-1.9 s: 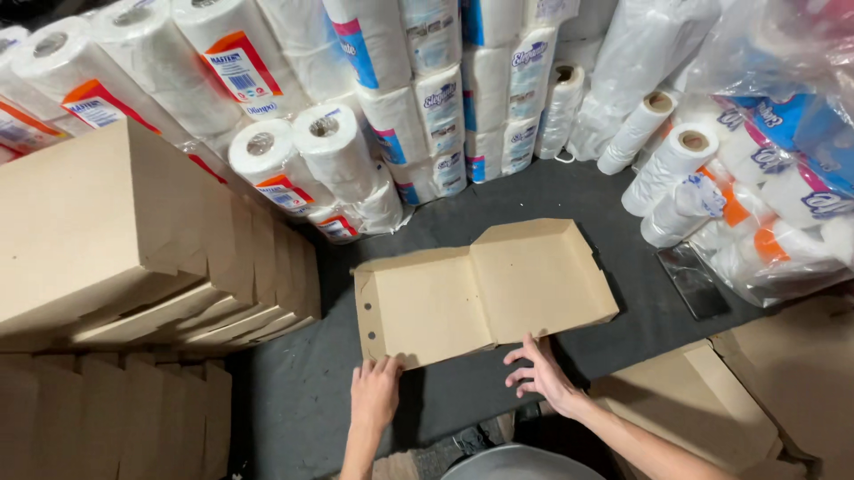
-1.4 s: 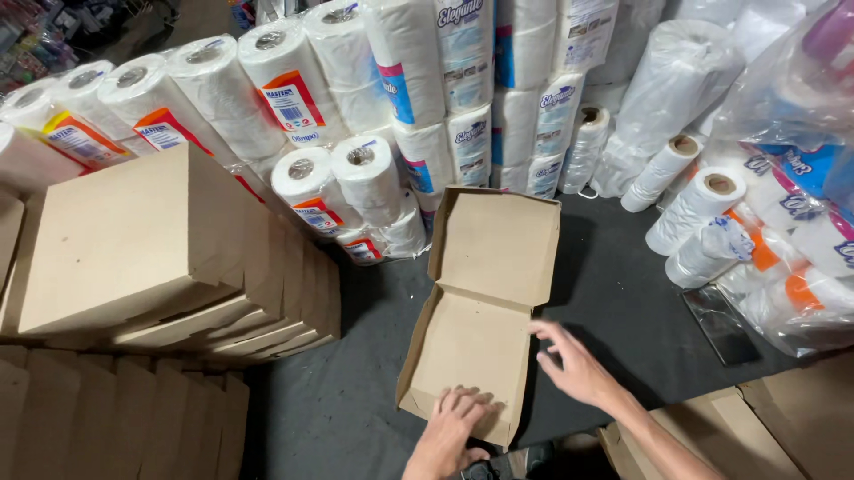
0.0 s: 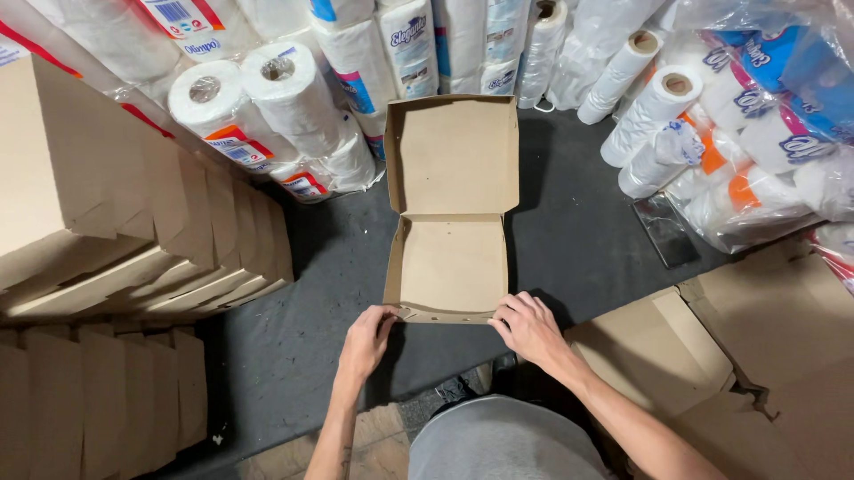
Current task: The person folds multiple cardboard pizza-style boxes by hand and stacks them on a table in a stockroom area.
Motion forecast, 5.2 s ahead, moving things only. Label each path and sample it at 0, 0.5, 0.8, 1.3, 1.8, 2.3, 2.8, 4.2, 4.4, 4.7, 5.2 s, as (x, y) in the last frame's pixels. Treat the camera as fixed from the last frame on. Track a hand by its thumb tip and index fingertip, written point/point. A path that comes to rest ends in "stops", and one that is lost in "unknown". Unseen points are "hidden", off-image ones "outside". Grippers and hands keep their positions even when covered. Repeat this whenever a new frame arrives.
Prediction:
brown cardboard pizza box: (452, 216) (457, 216) (458, 217) (456, 221) (460, 273) (449, 276) (290, 244) hidden hidden hidden hidden
brown cardboard pizza box blank: (664, 380) (664, 380) (664, 380) (664, 380) (664, 380) (664, 380) (664, 380) (664, 380) (824, 426) outside outside
left hand: (394, 317)/(396, 313) (425, 331)/(426, 324) (426, 329)/(422, 330) (415, 337)/(416, 325) (380, 303)/(405, 304) (405, 325)/(395, 315) (183, 341)/(151, 350) unknown
right hand: (493, 322)/(501, 325) (513, 313)/(526, 309) (504, 238)/(509, 219) (519, 209)/(524, 189) (535, 258)/(525, 260) (502, 314)/(505, 275) (472, 328)/(455, 286) (584, 420)/(607, 399) (606, 416)/(619, 405) (689, 434)/(688, 426) outside

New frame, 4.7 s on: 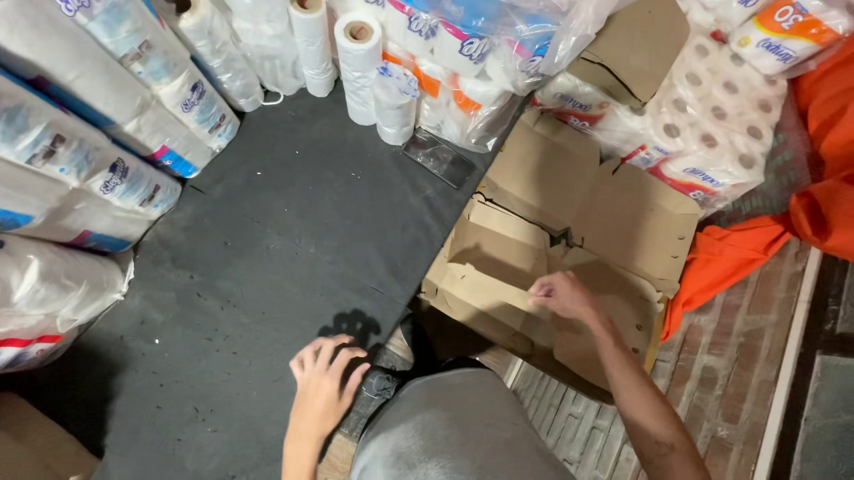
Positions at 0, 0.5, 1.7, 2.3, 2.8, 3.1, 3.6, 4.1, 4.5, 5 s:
brown cardboard pizza box blank: (550, 293) (574, 188) (117, 396) (169, 358) (170, 365) (210, 334) (211, 321) (194, 332) (199, 359) (164, 351)
left hand: (365, 369)/(357, 354) (394, 381)/(393, 374) (320, 341)/(317, 332) (325, 315)/(319, 316) (317, 384)/(289, 368) (244, 422)/(231, 408) (237, 394)/(236, 390) (254, 378)/(247, 378) (206, 395)/(205, 382) (308, 338)/(289, 326)
right hand: (534, 301)/(532, 295) (626, 242)/(644, 236) (367, 295)/(356, 284) (340, 303)/(318, 299) (350, 286)/(351, 294) (314, 374)/(272, 358) (287, 343)/(275, 348) (288, 347)/(278, 355) (351, 338)/(348, 352) (385, 252)/(382, 257)

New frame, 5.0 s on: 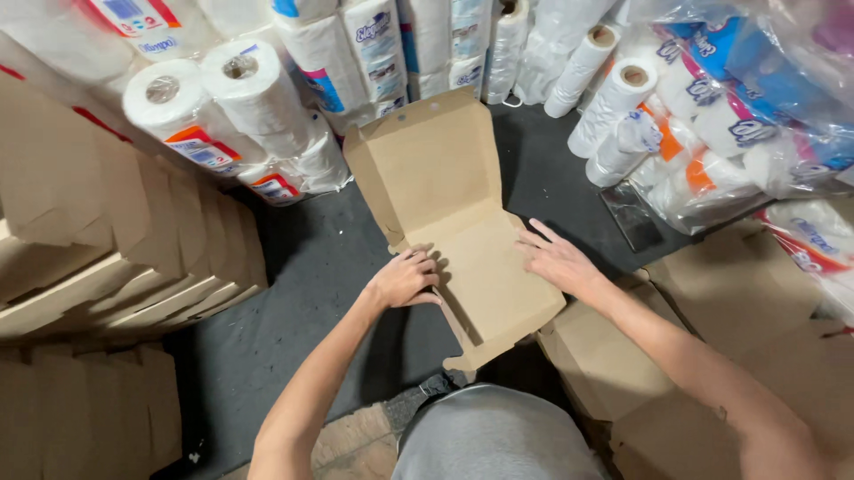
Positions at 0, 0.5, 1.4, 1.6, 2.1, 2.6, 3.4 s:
brown cardboard pizza box blank: (451, 229) (455, 225) (442, 227) (447, 236) (436, 238) (426, 236) (421, 235)
left hand: (440, 301)/(431, 282) (472, 298)/(457, 280) (476, 297)/(461, 291) (442, 306)/(444, 288) (393, 294)/(396, 293) (382, 301)/(396, 282) (383, 303)/(391, 283)
right hand: (538, 271)/(533, 274) (518, 361)/(528, 347) (531, 307)/(537, 313) (554, 305)/(558, 303) (446, 306)/(448, 296) (427, 289)/(433, 287) (424, 293)/(430, 288)

